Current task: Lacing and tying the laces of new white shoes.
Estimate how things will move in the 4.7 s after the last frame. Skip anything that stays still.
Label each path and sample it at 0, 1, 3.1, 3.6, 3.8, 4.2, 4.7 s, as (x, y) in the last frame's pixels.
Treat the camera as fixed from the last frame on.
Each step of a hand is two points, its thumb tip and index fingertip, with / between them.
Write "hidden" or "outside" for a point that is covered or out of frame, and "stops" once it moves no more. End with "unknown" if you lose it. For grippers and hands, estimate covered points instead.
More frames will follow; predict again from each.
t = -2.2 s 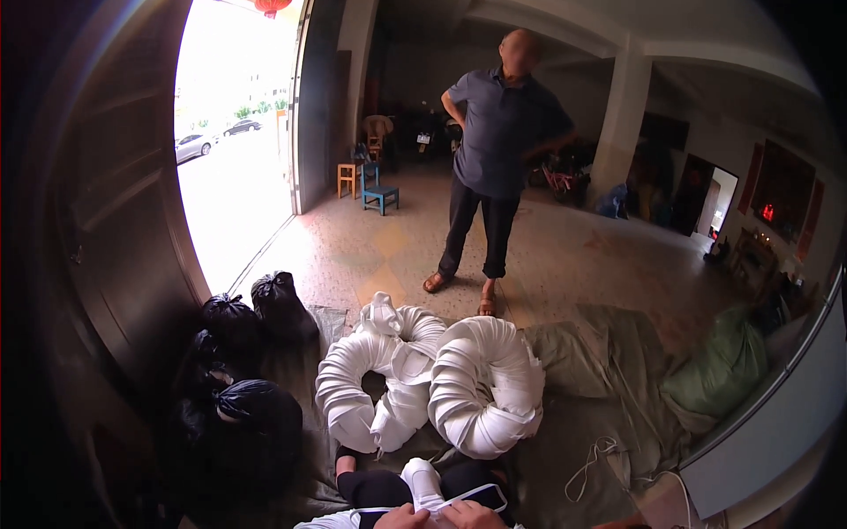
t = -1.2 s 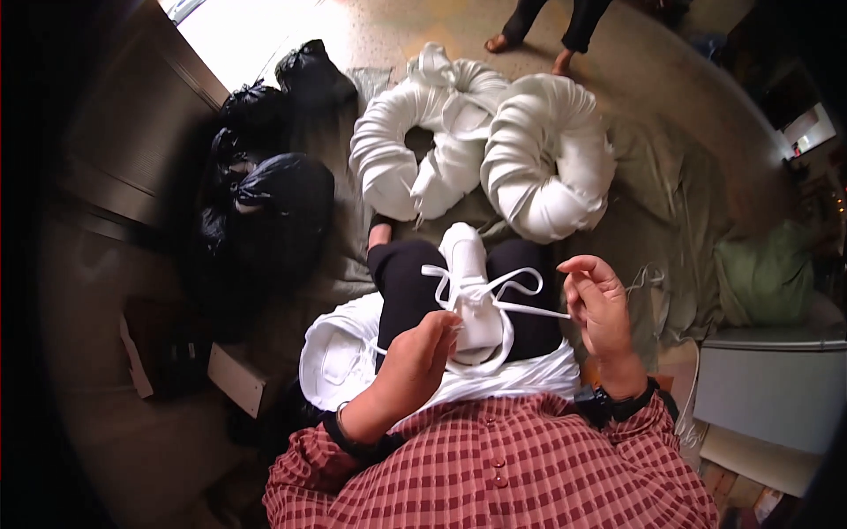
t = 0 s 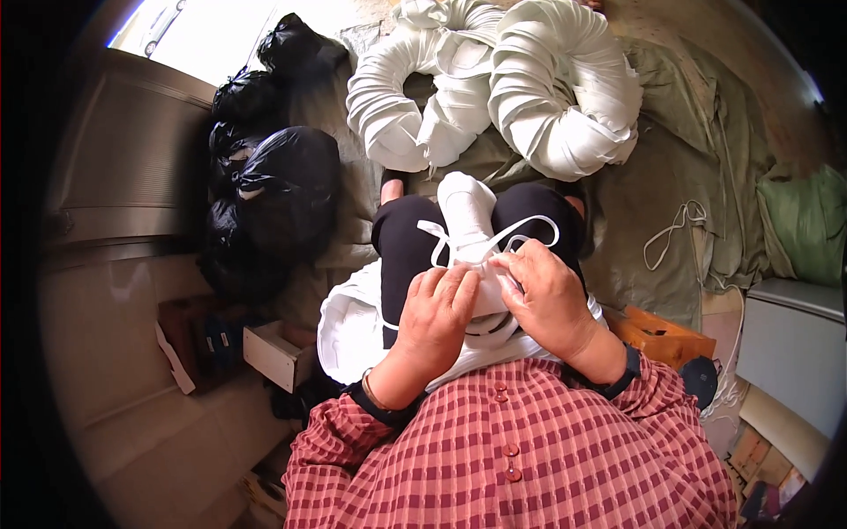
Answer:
white shoelace: (482, 246) (484, 246) (475, 243) (481, 241) (480, 241) (450, 266) (472, 271)
left hand: (464, 302)/(473, 274) (469, 281)/(471, 269) (453, 298)/(453, 281) (460, 278)/(457, 272) (459, 276)/(456, 269) (406, 266)/(401, 268) (253, 326)/(256, 331)
right hand: (509, 281)/(497, 260) (504, 275)/(503, 266) (490, 272)/(477, 255) (487, 268)/(483, 254) (485, 270)/(480, 252) (469, 264)/(464, 235) (589, 218)/(571, 210)

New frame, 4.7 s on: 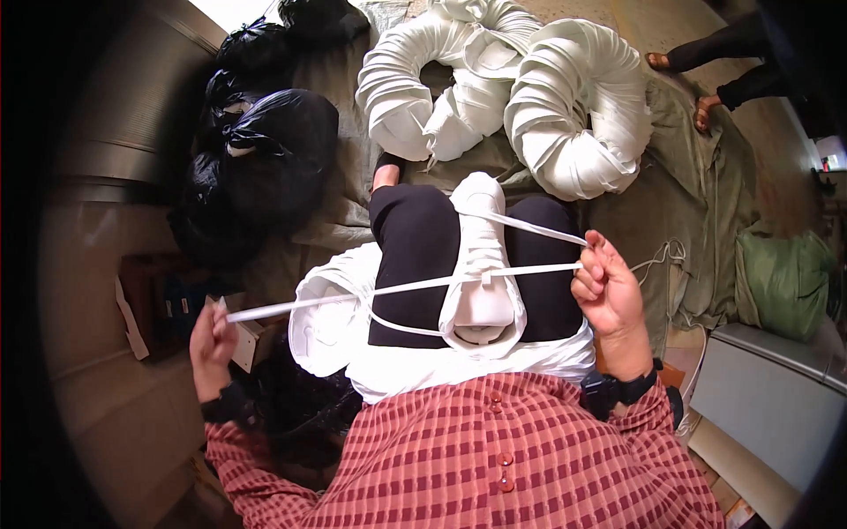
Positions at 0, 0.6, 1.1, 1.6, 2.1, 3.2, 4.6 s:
white shoelace: (482, 275) (505, 270) (506, 265) (493, 267) (483, 271) (490, 266) (491, 271)
left hand: (226, 294)/(228, 300) (475, 275)/(474, 262) (471, 270)/(456, 270) (463, 275)/(444, 274) (427, 292)/(435, 280) (433, 308)/(449, 286) (340, 259)/(346, 252)
right hand: (604, 245)/(589, 234) (602, 213)/(579, 200) (603, 168)/(587, 145) (520, 284)/(524, 267) (513, 298)/(508, 283) (533, 194)/(521, 204) (702, 211)/(697, 212)

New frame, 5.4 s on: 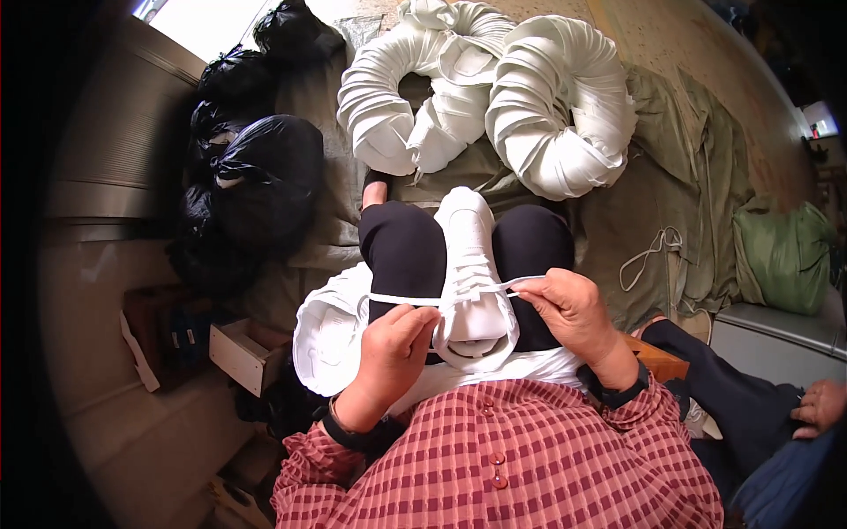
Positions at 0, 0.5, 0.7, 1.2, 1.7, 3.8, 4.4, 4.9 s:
white shoelace: (474, 290) (470, 292) (472, 290) (481, 287) (473, 285) (465, 272) (501, 290) (482, 300)
left hand: (428, 322)/(432, 314) (430, 308)/(434, 304) (426, 308)/(436, 301) (449, 309)/(444, 302) (445, 318)/(449, 297) (337, 266)/(331, 224) (479, 361)/(484, 353) (181, 243)/(205, 255)
right hand: (526, 296)/(524, 289) (510, 298)/(509, 291) (509, 302)/(508, 296) (504, 322)/(515, 289) (510, 313)/(505, 295) (533, 292)/(520, 312) (614, 236)/(583, 245) (680, 191)/(666, 184)

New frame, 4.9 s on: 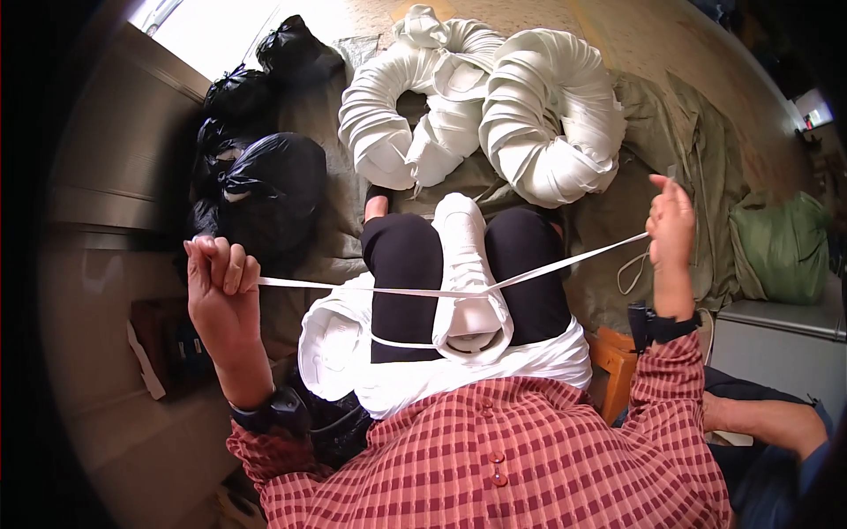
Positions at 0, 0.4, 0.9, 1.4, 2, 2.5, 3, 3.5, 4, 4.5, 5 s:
white shoelace: (471, 292) (472, 297) (474, 292) (488, 286) (479, 288) (480, 285) (492, 300) (472, 314) (479, 314) (433, 380) (457, 345)
left hand: (194, 244)/(217, 254) (425, 326)/(431, 314) (422, 323)/(428, 311) (425, 325)/(431, 324) (433, 322)/(426, 316) (443, 335)/(451, 314) (452, 321)/(452, 318) (473, 326)/(482, 312) (454, 313)/(474, 311) outside (454, 318)/(449, 307)
right hand: (663, 185)/(649, 180) (524, 300)/(522, 295) (514, 303)/(508, 296) (500, 318)/(497, 301) (488, 320)/(490, 304) (495, 318)/(498, 310) (539, 280)/(529, 274) (487, 321)/(490, 291) (488, 328)/(489, 272) (484, 325)/(472, 268) (478, 387)/(472, 379)

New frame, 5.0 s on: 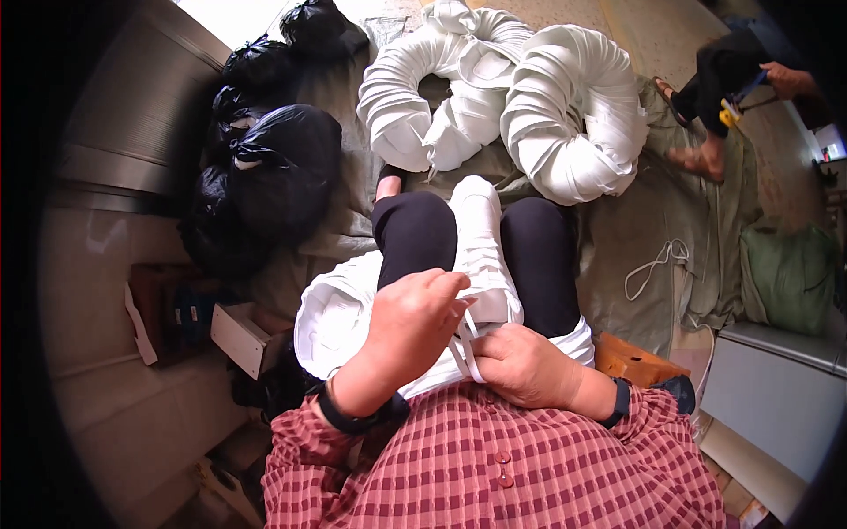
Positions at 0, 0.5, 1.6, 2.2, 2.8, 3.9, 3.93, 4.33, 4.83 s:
white shoelace: (464, 331) (471, 326) (486, 302) (480, 307) (495, 289) (545, 271) (532, 284) (490, 281) (482, 291)
left hand: (465, 302)/(461, 290) (465, 290)/(457, 297) (486, 360)/(503, 344) (464, 358)/(474, 348) (544, 372)/(544, 357) (514, 299)/(510, 307) (490, 293)/(493, 307) (356, 235)/(376, 255) (260, 224)/(282, 229)
right hand: (481, 377)/(476, 368) (492, 387)/(489, 381) (504, 277)/(504, 263) (525, 289)/(523, 273) (510, 307)/(501, 273) (600, 266)/(589, 279) (592, 272)/(583, 285) (623, 237)/(612, 243) (670, 225)/(654, 221)

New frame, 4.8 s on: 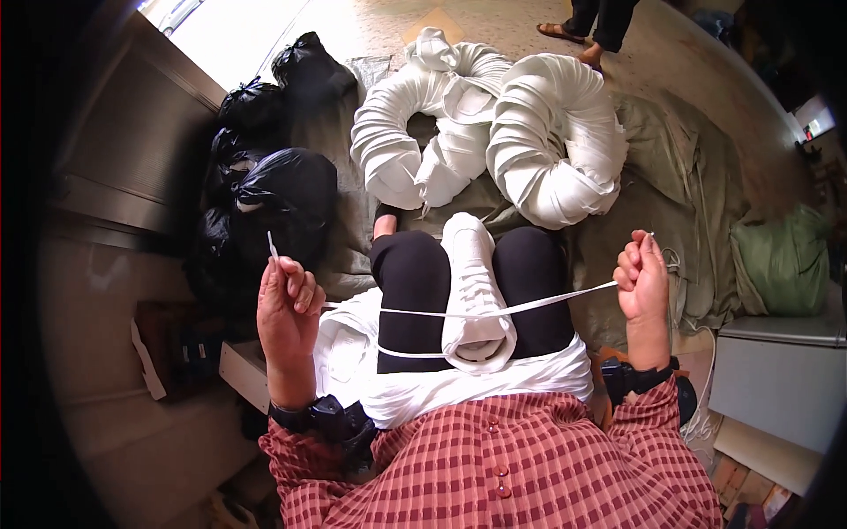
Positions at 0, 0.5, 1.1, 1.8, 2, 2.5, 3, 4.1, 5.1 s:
white shoelace: (476, 313) (482, 314) (485, 314) (476, 307) (487, 309) (498, 301) (495, 297) (484, 306) (482, 319)
left hand: (270, 264)/(290, 268) (439, 348)/(442, 336) (442, 338)/(443, 334) (456, 336)/(448, 336) (451, 339)/(445, 337) (441, 331)/(430, 322) (437, 323)/(434, 320) (435, 330)/(435, 311) (478, 324)/(468, 327)
right hand: (648, 233)/(633, 231) (553, 303)/(549, 299) (521, 318)/(520, 311) (506, 315)/(511, 313) (502, 316)/(507, 315) (487, 325)/(500, 312) (487, 323)/(489, 315) (438, 372)/(443, 371) (485, 329)/(475, 304)

